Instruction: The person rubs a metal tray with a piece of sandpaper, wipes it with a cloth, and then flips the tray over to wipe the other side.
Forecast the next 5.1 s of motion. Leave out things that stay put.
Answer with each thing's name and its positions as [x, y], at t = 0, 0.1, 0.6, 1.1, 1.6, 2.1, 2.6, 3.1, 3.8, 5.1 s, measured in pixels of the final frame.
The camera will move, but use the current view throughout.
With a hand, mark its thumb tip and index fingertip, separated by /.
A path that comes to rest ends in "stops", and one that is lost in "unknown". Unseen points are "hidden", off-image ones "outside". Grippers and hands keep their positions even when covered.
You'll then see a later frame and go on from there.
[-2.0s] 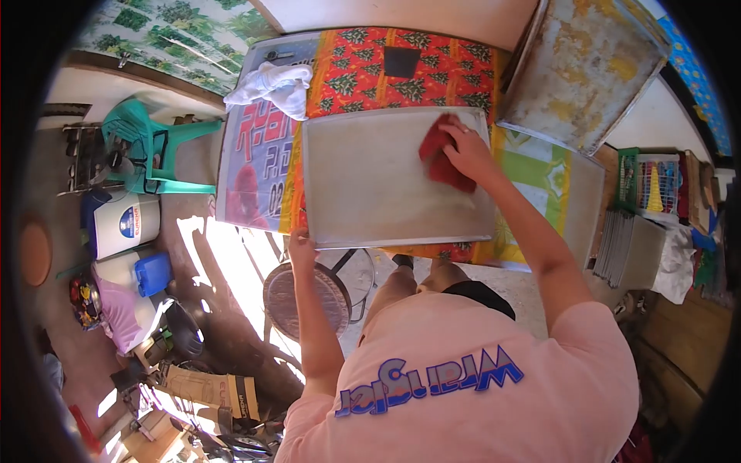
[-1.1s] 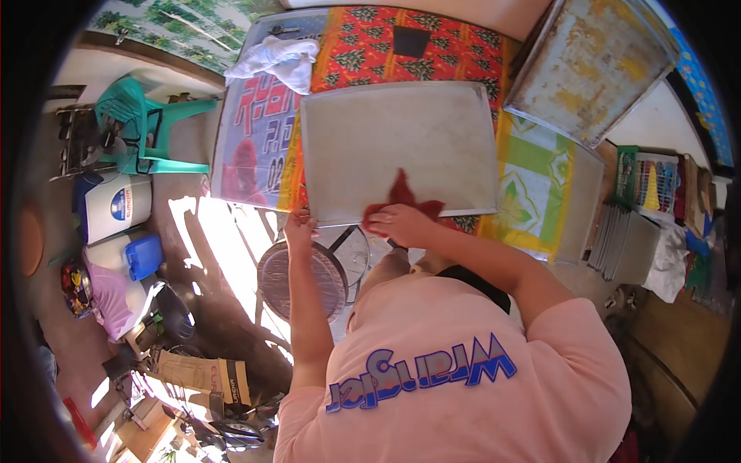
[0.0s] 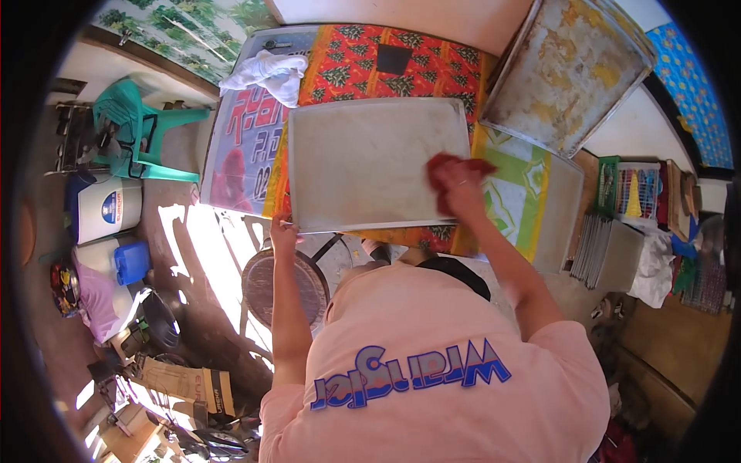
red cloth: [455, 179] [470, 172] [443, 149] [476, 168] [475, 166] [477, 167] [475, 167] [477, 166] [327, 161] [505, 207]
small pale piece of sandpaper: hidden hidden hidden [354, 155] [459, 112] [459, 111] [457, 108] [407, 121] hidden hidden
left hand: [295, 227]/[289, 214] [296, 227]/[287, 209] [296, 225]/[291, 209] [356, 160]/[352, 151] [458, 121]/[451, 104] [460, 123]/[451, 104] [456, 113]/[450, 105] [411, 121]/[409, 122] [294, 206]/[286, 200] [287, 204]/[286, 196]
right hand: [449, 189]/[439, 170] [452, 177]/[447, 156] [431, 147]/[426, 128] [461, 172]/[462, 151] [460, 173]/[461, 151] [460, 173]/[460, 152] [459, 173]/[460, 152] [460, 171]/[460, 151] [320, 176]/[304, 166] [479, 215]/[477, 209]

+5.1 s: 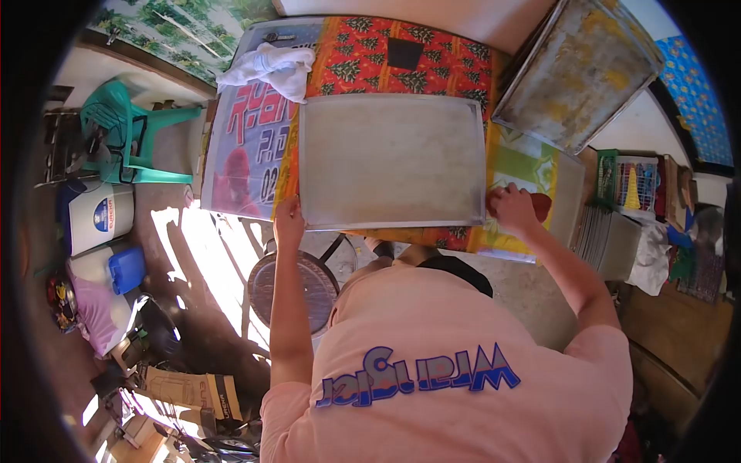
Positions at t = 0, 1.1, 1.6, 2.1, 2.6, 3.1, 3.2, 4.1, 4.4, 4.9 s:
clean metal tray: [393, 160] [393, 160] [395, 160] [419, 170] [427, 137] [400, 107] [400, 107] [352, 64] [333, 73] [360, 57]
red cloth: [521, 205] [466, 127] [516, 201] [513, 208] [525, 96] [477, 141] [479, 139] [400, 150] [506, 39] [528, 0]
left hand: [297, 206]/[295, 198] [306, 223]/[301, 216] [305, 224]/[294, 213] [273, 224]/[274, 219] [320, 124]/[293, 105] [390, 79]/[369, 76] [388, 77]/[364, 74] [241, 95]/[234, 118] [209, 135]/[213, 144] [212, 149]/[227, 146]
right hand: [496, 214]/[494, 207] [449, 121]/[453, 103] [515, 212]/[514, 198] [500, 227]/[495, 210] [523, 91]/[505, 67] [461, 124]/[483, 115] [463, 123]/[481, 114] [408, 134]/[416, 125] [511, 34]/[503, 23] [518, 0]/outside

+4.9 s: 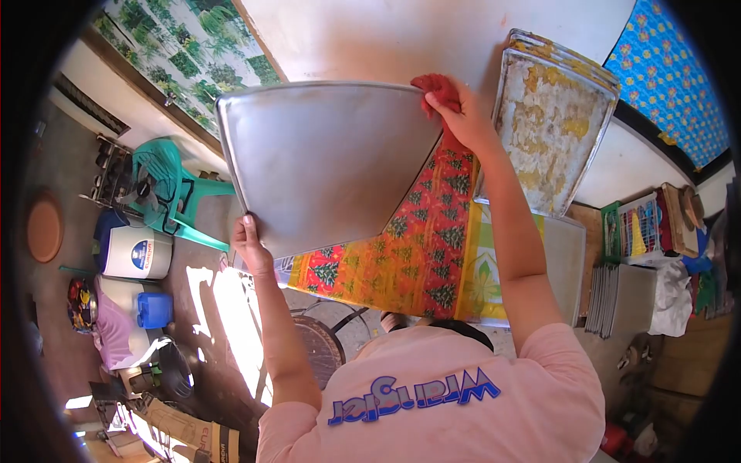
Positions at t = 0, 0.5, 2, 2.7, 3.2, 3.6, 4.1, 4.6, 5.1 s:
clean metal tray: [330, 164] [346, 181] [345, 203] [345, 182] [339, 178] [341, 173] [350, 168] [352, 164] [348, 161]
red cloth: [438, 94] [402, 95] [423, 131] [322, 216] [371, 242] [408, 204] [412, 205] [392, 237] [368, 220]
left hand: [244, 217]/[255, 217] [298, 140]/[281, 122] [296, 142]/[293, 135] [300, 128]/[292, 125] [304, 120]/[294, 121] [310, 111]/[297, 111] [315, 115]/[293, 125] [312, 108]/[287, 120] [309, 104]/[285, 120]
right hand: [426, 98]/[426, 84] [400, 100]/[394, 82] [373, 128]/[400, 100] [304, 237]/[281, 223] [353, 254]/[347, 251] [412, 196]/[425, 177] [420, 190]/[443, 177] [398, 213]/[398, 210] [357, 229]/[338, 221]

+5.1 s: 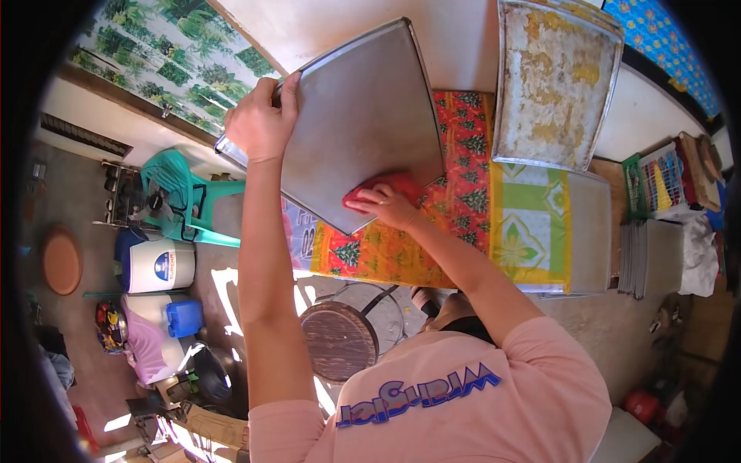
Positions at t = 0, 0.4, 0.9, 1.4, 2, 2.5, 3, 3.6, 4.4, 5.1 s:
clean metal tray: [350, 127] [341, 128] [344, 130] [309, 156] [289, 189] [350, 199] [357, 192] [348, 171] [337, 167] [307, 181]
red cloth: [384, 192] [334, 151] [398, 218] [383, 113] [408, 142] [439, 122] [452, 148] [448, 179] [423, 134] [469, 190]
left hand: [298, 75]/[276, 96] [289, 78]/[277, 93] [284, 81]/[272, 94] [212, 159]/[210, 171] [190, 252]/[201, 254] [246, 272]/[251, 259] [370, 162]/[343, 151] [317, 137]/[289, 155] [258, 174]/[272, 194] [230, 216]/[242, 214]
right hand: [373, 203]/[353, 197] [293, 179]/[276, 169] [370, 234]/[365, 229] [341, 93]/[358, 62] [423, 114]/[420, 112] [444, 96]/[442, 93] [453, 126]/[459, 120] [457, 151]/[469, 150] [408, 132]/[420, 103] [459, 194]/[455, 182]

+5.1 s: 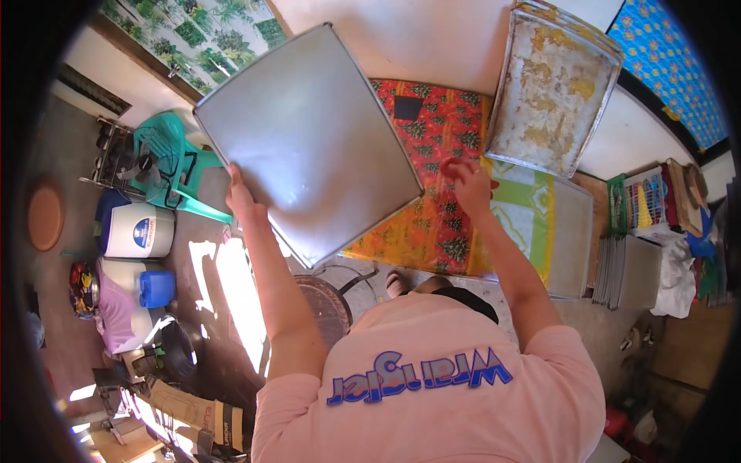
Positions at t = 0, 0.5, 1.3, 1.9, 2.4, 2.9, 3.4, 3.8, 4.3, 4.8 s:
clean metal tray: [310, 145] [349, 153] [383, 211] [394, 225] [387, 226] [323, 227] [302, 211] [304, 203] [303, 197] [303, 197]
red cloth: [461, 174] [438, 156] [411, 241] [361, 221] [498, 203] [490, 201] [383, 204] [386, 209] [398, 212] [398, 212]
left hand: [231, 166]/[241, 168] [266, 176]/[280, 171] [262, 220]/[286, 212] [314, 252]/[315, 246] [310, 253]/[309, 251] [269, 288]/[268, 285] [278, 271]/[274, 271] [281, 265]/[271, 263] [292, 220]/[308, 197] [362, 249]/[357, 238]
right hand: [451, 176]/[449, 165] [400, 150]/[411, 154] [394, 262]/[374, 250] [341, 238]/[335, 215] [491, 191]/[493, 174] [493, 184]/[497, 173] [386, 212]/[382, 199] [373, 222]/[368, 202] [341, 210]/[344, 192] [451, 194]/[448, 188]

